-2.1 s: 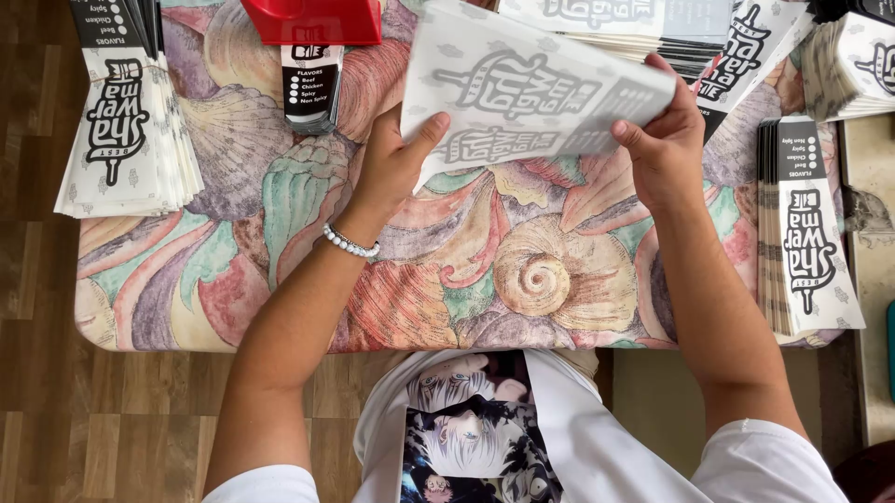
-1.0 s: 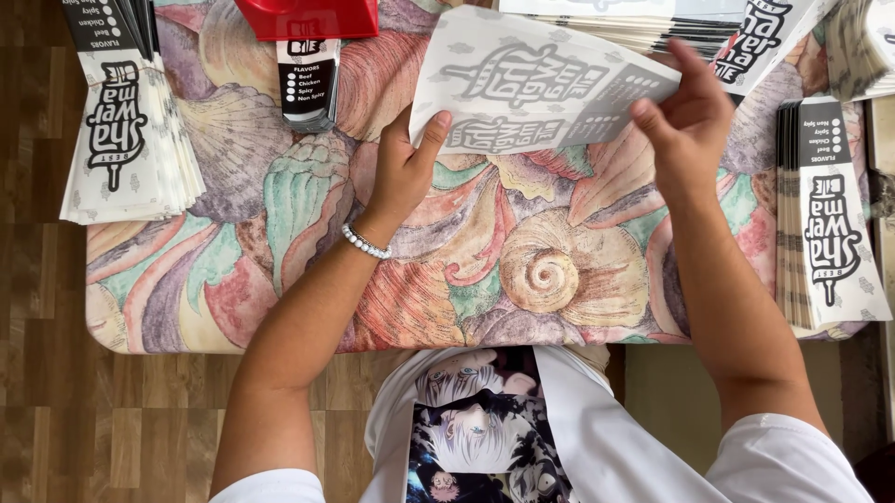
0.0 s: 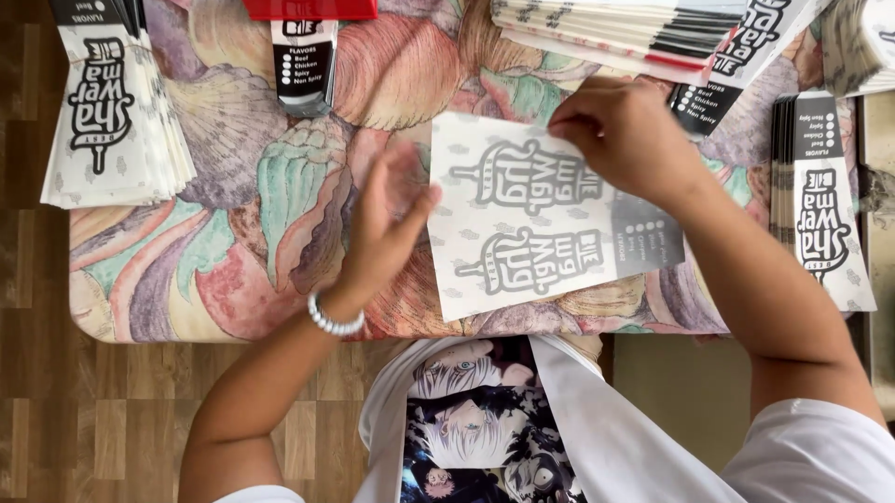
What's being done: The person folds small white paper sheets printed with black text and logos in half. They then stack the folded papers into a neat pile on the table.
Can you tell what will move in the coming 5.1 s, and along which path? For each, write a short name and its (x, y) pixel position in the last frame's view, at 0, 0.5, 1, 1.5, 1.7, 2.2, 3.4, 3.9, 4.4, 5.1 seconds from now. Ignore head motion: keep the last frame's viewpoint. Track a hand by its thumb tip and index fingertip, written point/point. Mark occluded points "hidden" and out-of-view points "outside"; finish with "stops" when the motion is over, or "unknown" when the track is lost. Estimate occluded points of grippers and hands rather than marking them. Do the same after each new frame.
white printed paper wrappers: (548, 212) (537, 220) (533, 220) (532, 220) (534, 220) (532, 219) (530, 225) (535, 229) (540, 233) (549, 226)
left hand: (437, 192)/(416, 145) (466, 143)/(470, 132) (459, 132)/(470, 134) (455, 136)/(460, 135) (445, 128)/(459, 132) (443, 120)/(457, 132) (461, 136)/(458, 150) (456, 137)/(459, 148) (462, 167)/(493, 145) (473, 178)/(496, 146)
right hand: (559, 123)/(555, 130) (538, 138)/(533, 146) (535, 142)/(533, 142) (535, 139)/(534, 142) (534, 142)/(535, 142) (539, 135)/(535, 144) (533, 153)/(526, 154) (540, 151)/(500, 146) (542, 152)/(509, 153) (627, 155)/(619, 159)

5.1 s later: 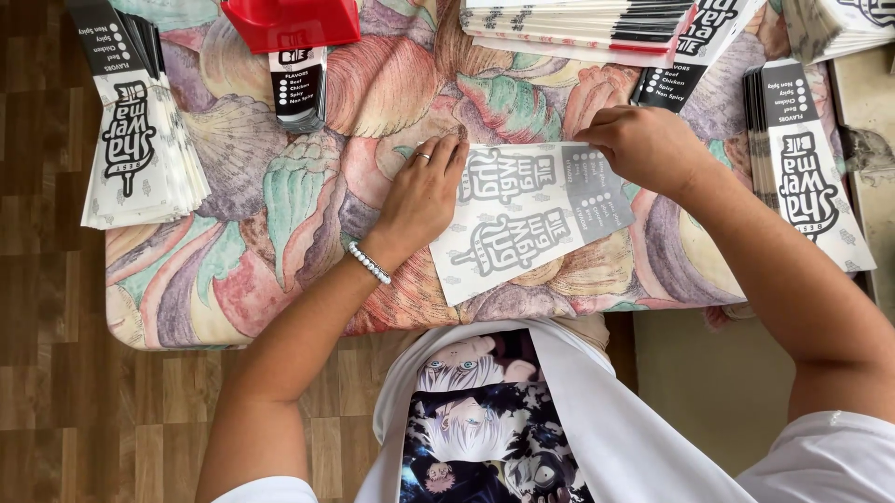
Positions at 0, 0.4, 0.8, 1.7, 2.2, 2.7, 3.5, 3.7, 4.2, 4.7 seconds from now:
white printed paper wrappers: (526, 214) (525, 217) (526, 217) (531, 214) (519, 214) (518, 221) (526, 202) (530, 165) (512, 132) (509, 185)
left hand: (448, 174)/(466, 144) (454, 177)/(485, 145) (457, 171)/(496, 148) (467, 179)/(499, 144) (446, 169)/(459, 141) (452, 172)/(470, 147) (511, 151)/(517, 130) (507, 156)/(506, 129) (486, 230)/(469, 200) (422, 175)/(425, 154)
right hand: (592, 141)/(585, 145) (585, 152)/(554, 150) (588, 150)/(540, 147) (635, 140)/(629, 140) (571, 169)/(562, 160) (493, 170)/(484, 159) (662, 144)/(692, 111) (631, 152)/(703, 93) (574, 113)/(580, 119) (482, 136)/(486, 136)

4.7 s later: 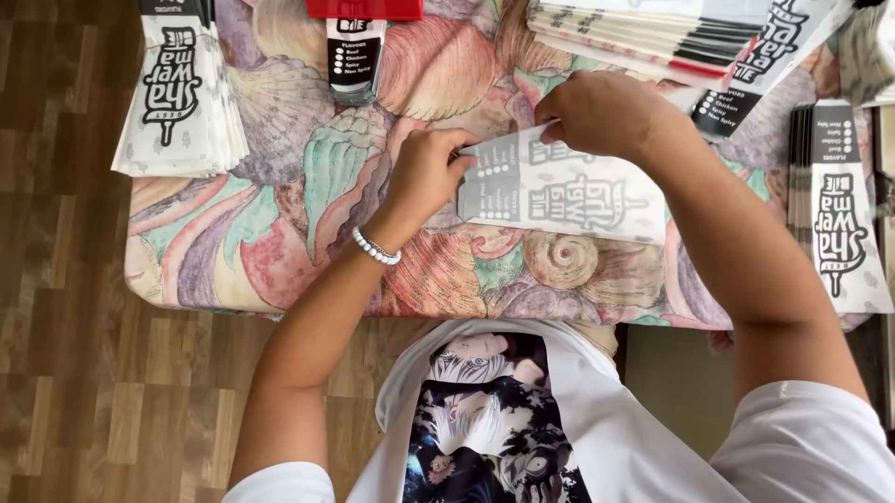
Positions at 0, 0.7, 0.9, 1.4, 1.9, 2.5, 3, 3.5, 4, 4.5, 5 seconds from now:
white printed paper wrappers: (562, 184) (585, 163) (575, 162) (568, 180) (586, 191) (580, 189) stops
left hand: (476, 163)/(482, 142) (468, 165)/(468, 149) (471, 154)/(470, 143) (466, 156)/(472, 152) (487, 237)/(496, 230) (484, 237)/(493, 229) (483, 238)/(493, 232) (485, 239)/(495, 231) (478, 238)/(496, 234) (481, 235)/(496, 235) (478, 233)/(496, 225)
right hand: (543, 132)/(544, 133) (626, 141)/(654, 99) (621, 147)/(630, 124) (572, 216)/(578, 201) (528, 258)/(528, 242) (535, 224)/(530, 224) (563, 225)/(557, 224) (572, 221)/(569, 219) (598, 214)/(592, 214) (610, 211)/(606, 211) (634, 212)/(618, 207)

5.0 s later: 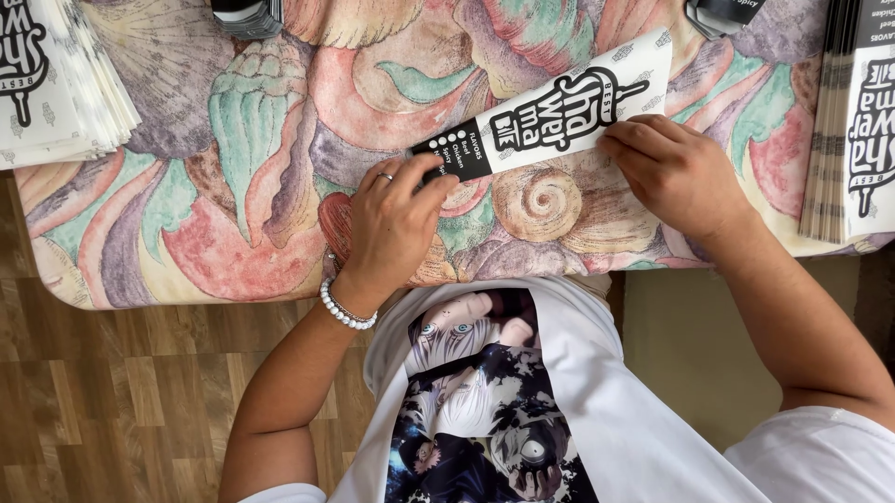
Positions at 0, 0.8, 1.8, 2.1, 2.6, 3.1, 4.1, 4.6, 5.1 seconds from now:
white printed paper wrappers: (548, 117) (550, 118) (546, 118) (555, 108) (541, 115) (548, 107) (528, 97) (530, 74) outside
left hand: (434, 189)/(454, 179) (439, 189)/(459, 141) (448, 186)/(470, 140) (451, 183)/(469, 142) (461, 189)/(493, 148) (458, 189)/(495, 155) (403, 69)/(409, 73) (405, 88)/(413, 51) (407, 76)/(409, 66)
right hand: (623, 143)/(604, 138) (622, 148)/(614, 141) (628, 139)/(605, 139) (498, 134)/(485, 130) (639, 38)/(594, 40) (518, 134)/(487, 95) (627, 25)/outside (613, 32)/outside outside

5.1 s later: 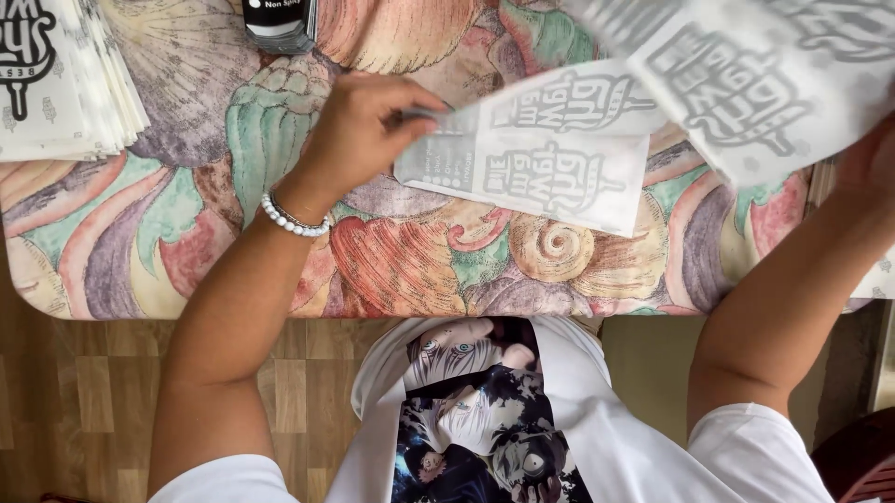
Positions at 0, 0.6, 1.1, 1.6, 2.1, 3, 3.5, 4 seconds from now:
white printed paper wrappers: (748, 77) (650, 127) (608, 150) (594, 134) (734, 77) (589, 143) (572, 170) (566, 193)
white printed paper wrapper: (538, 151) (535, 220) stops
white printed paper wrapper: hidden hidden hidden hidden (541, 153) (544, 189) (599, 124) (586, 138)
left hand: (440, 122)/(444, 114) (482, 209)/(501, 151) (483, 146)/(487, 100) (461, 128)/(454, 108) (457, 126)/(451, 122) (452, 197)/(433, 197) (483, 232)/(504, 179) (515, 231)/(538, 172)
right hand: outside (772, 88)/(786, 54) (710, 95)/(725, 60) (691, 92)/(714, 89) (842, 57)/(832, 43) (670, 131)/(683, 129) (729, 134)/(710, 111) outside

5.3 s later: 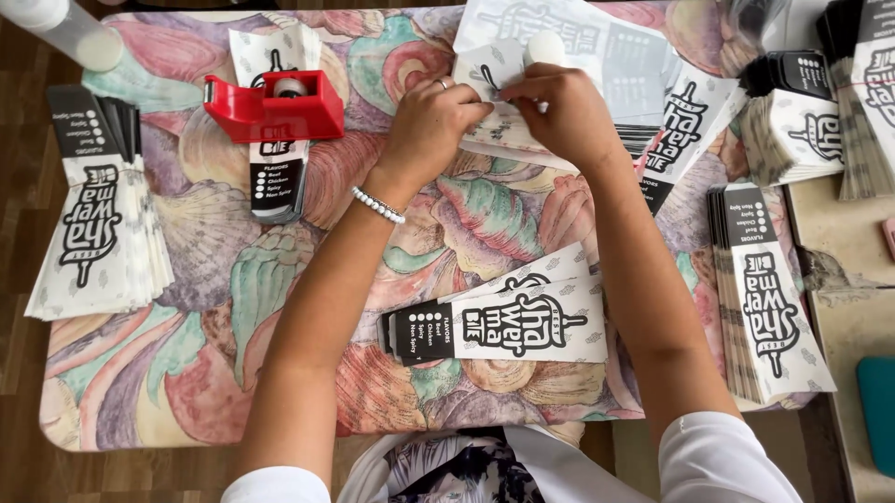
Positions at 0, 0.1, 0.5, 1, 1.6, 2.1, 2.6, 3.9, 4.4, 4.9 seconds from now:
bunch of flat printed paper sheets: (559, 67) (563, 64) (561, 68) (556, 65) (558, 65) (555, 67) (556, 70) (528, 85) (490, 183) (473, 185)
left hand: (482, 120)/(490, 111) (481, 115)/(492, 109) (476, 112)/(484, 102) (468, 93)/(461, 67) (469, 97)/(463, 60) (468, 90)/(460, 65) (469, 85)/(459, 58) unknown
right hand: (517, 98)/(500, 94) (505, 111)/(494, 97) (493, 114)/(496, 106) (504, 86)/(509, 83) (492, 97)/(506, 97) (485, 99)/(498, 95) (487, 100)/(500, 92) (525, 76)/(546, 69) (654, 144)/(588, 136) (569, 188)/(584, 159)

